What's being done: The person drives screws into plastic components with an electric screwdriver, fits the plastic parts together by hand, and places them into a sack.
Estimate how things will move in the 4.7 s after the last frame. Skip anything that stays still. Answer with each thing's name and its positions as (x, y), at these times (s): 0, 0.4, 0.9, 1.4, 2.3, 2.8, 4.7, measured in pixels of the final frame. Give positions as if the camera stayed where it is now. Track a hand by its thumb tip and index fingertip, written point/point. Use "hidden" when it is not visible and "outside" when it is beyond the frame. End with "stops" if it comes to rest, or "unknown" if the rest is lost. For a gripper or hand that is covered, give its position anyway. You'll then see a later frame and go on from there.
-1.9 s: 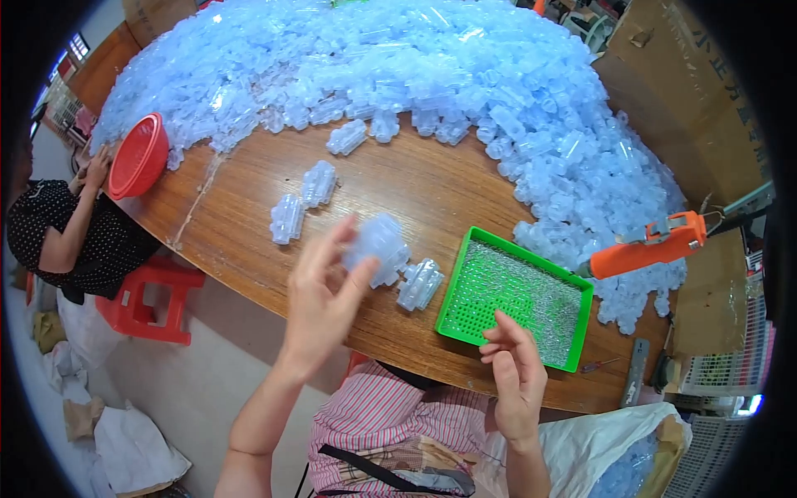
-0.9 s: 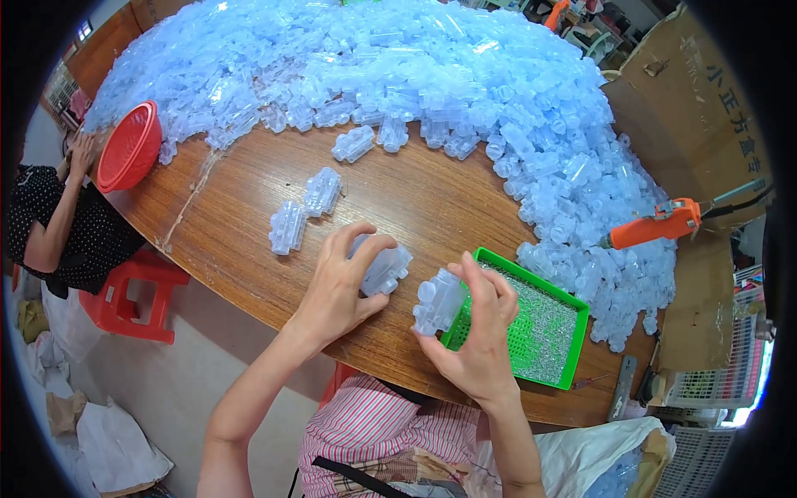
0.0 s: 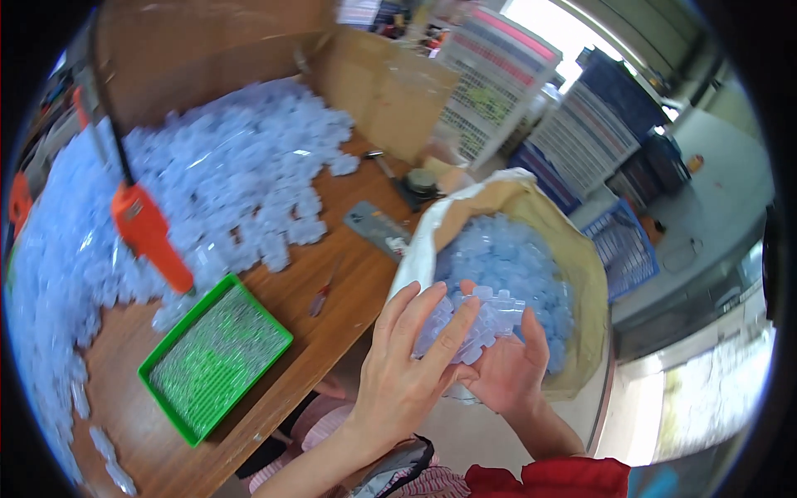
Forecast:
translucent blue plastic component: (446, 331) (519, 305) hidden hidden hidden hidden hidden
translucent blue plastic component: (471, 329) (536, 308) hidden hidden hidden hidden hidden
translucent blue plastic component: (501, 312) (556, 300) hidden hidden hidden hidden hidden
translucent blue plastic component: (102, 443) (102, 443) (102, 443) (102, 443) (102, 443) (103, 438) (182, 422)
left hand: (449, 364)/(474, 304) (510, 340)/(514, 266) outside/(590, 488) outside unknown
right hand: (527, 306)/(467, 286) (557, 312)/(534, 276) (585, 338)/(580, 291) (193, 469)/(180, 450) (122, 435)/(87, 411) (120, 445)/(83, 412) (224, 441)/(164, 367)

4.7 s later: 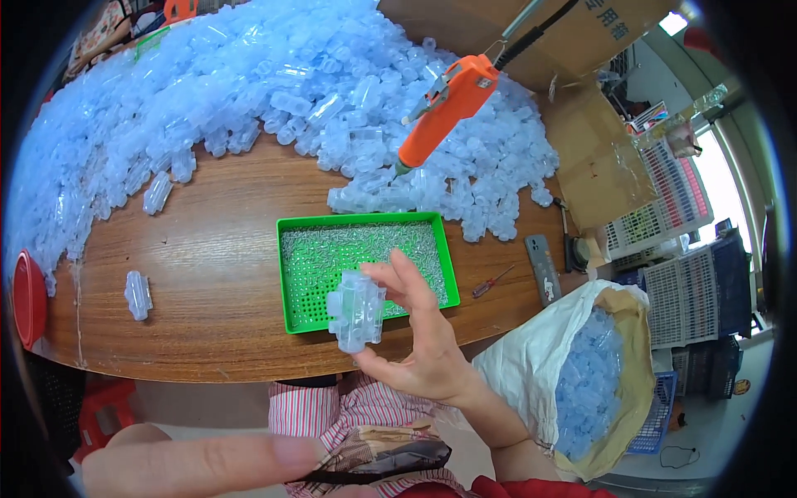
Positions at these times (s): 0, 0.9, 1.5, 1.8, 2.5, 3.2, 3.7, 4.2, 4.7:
translucent blue plastic component: (356, 311) (360, 313) (344, 365) (361, 395) (365, 382) (365, 381) (370, 381) (376, 382) (363, 391)
orange electric screwdriver: (448, 110) (448, 110) (465, 162) (433, 234) (421, 262) (404, 344) (385, 353) (375, 354) (428, 272)
left hand: (506, 344)/(527, 304) (354, 337)/(350, 287) (343, 373)/(352, 350) (363, 402)/(371, 385) (370, 388)/(373, 378) (372, 390)/(375, 376) (378, 389)/(379, 375) (379, 393)/(379, 383) (368, 398)/(362, 385)
right hand: (356, 351)/(396, 250) (360, 354)/(402, 257) (461, 154)/(465, 126) (465, 218)/(398, 202) (474, 257)/(407, 233) (494, 401)/(419, 330) (440, 415)/(384, 350) (418, 395)/(376, 342) (488, 275)/(423, 239)

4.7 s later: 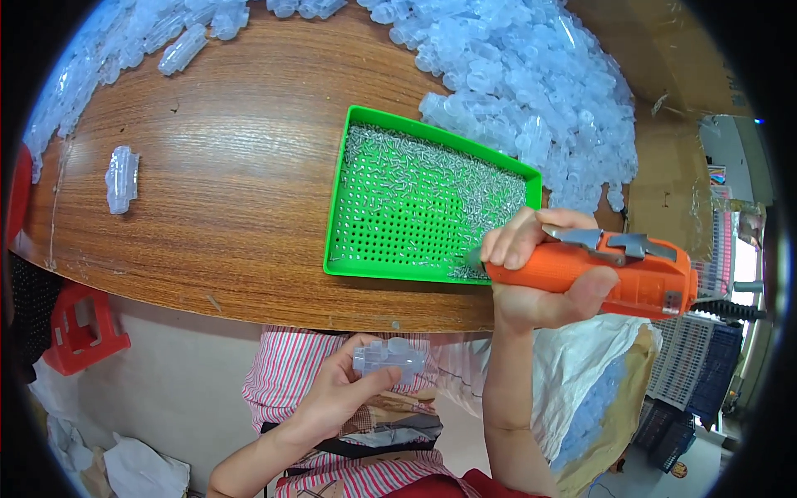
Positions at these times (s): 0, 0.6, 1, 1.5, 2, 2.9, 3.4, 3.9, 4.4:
translucent blue plastic component: (389, 360) (398, 346) (399, 341) (399, 340) (399, 342) (401, 346) (398, 348) (399, 344) (242, 199)
orange electric screwdriver: (588, 269) (584, 277) (551, 404) (524, 401) (594, 386) (553, 304) (521, 398) (488, 437) (648, 342)
left hand: (393, 371)/(386, 350) (399, 364)/(395, 332) (408, 359)/(406, 334) (408, 357)/(405, 339) (408, 363)/(402, 340) (406, 357)/(411, 343) (405, 356)/(410, 348) (406, 355)/(406, 344) (251, 215)/(223, 188)
right hand: (623, 292)/(552, 206) (623, 303)/(555, 207) (580, 476)/(519, 368) (537, 472)/(477, 362) (623, 430)/(561, 321) (625, 353)/(539, 219) (555, 462)/(490, 344) (497, 472)/(443, 347) (664, 329)/(616, 248)

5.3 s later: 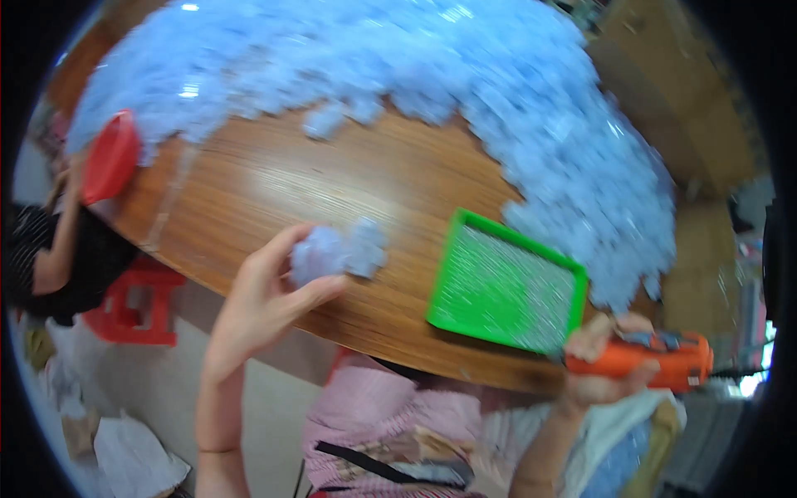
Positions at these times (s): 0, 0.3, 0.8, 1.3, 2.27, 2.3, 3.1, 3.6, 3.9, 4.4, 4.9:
translucent blue plastic component: (318, 258) (441, 396) (463, 398) (465, 395) (467, 397) (465, 397) (464, 399) (462, 393) (462, 390) (461, 390) (473, 402)
orange electric screwdriver: (638, 357) (637, 336) (611, 331) (611, 342) (557, 407) (556, 408) (600, 338) (605, 393) (559, 407) (538, 409) (617, 365)
left hand: (341, 288)/(323, 239) (446, 408)/(447, 388) (465, 409)/(466, 395) (465, 407)/(466, 395) (471, 408)/(469, 401) (471, 408)/(469, 401) (465, 409)/(464, 395) (471, 405)/(469, 391) (472, 403)/(472, 391) (470, 400)/(468, 391) (476, 415)/(473, 405)
right hand: (656, 373)/(624, 318) (655, 347)/(616, 296) (628, 339)/(585, 290) (633, 362)/(595, 301) (538, 472)/(518, 396) (536, 472)/(516, 396) (624, 361)/(582, 303) (642, 440)/(611, 361) (580, 471)/(545, 392) (536, 475)/(514, 397) (646, 402)/(612, 325)

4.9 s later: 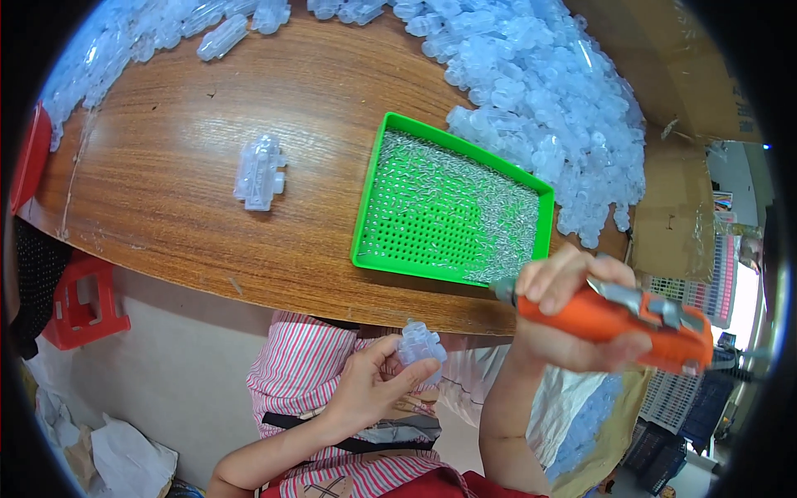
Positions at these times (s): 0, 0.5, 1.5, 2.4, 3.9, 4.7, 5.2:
translucent blue plastic component: (421, 351) (415, 345) (417, 344) (435, 332) (493, 268) (475, 253) (483, 268)
orange electric screwdriver: (613, 319) (589, 280) (536, 395) (637, 198) (656, 108) stops
left hand: (428, 366)/(422, 353) (421, 349)/(420, 344) (426, 349)/(427, 338) (397, 291)/(456, 312) (475, 306)/(483, 225) unknown
right hand: (645, 365)/(600, 260) (616, 305)/(556, 227) (527, 456)/(490, 346) (640, 191)/(612, 156) (495, 300)/(521, 221) (520, 258)/(486, 195) (466, 266)/(472, 210)

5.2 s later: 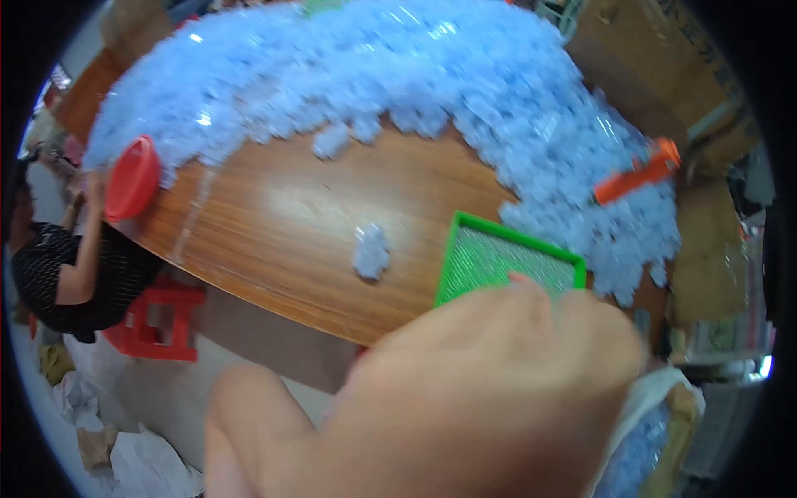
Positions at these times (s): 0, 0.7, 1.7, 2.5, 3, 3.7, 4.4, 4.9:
translucent blue plastic component: (371, 250) (371, 250) (371, 250) (371, 250) (405, 273) (502, 356) (491, 358) (509, 339)
translucent blue plastic component: (515, 315) (522, 329) (489, 327) (486, 327) (483, 324) (547, 370) (538, 380) (553, 363)
right hand: (506, 317)/(512, 280) (519, 334)/(524, 286) (493, 324)/(499, 287) (502, 321)/(481, 296) (509, 316)/(484, 290) (527, 378)/(546, 339) (489, 391)/(560, 334) (561, 355)/(560, 324)

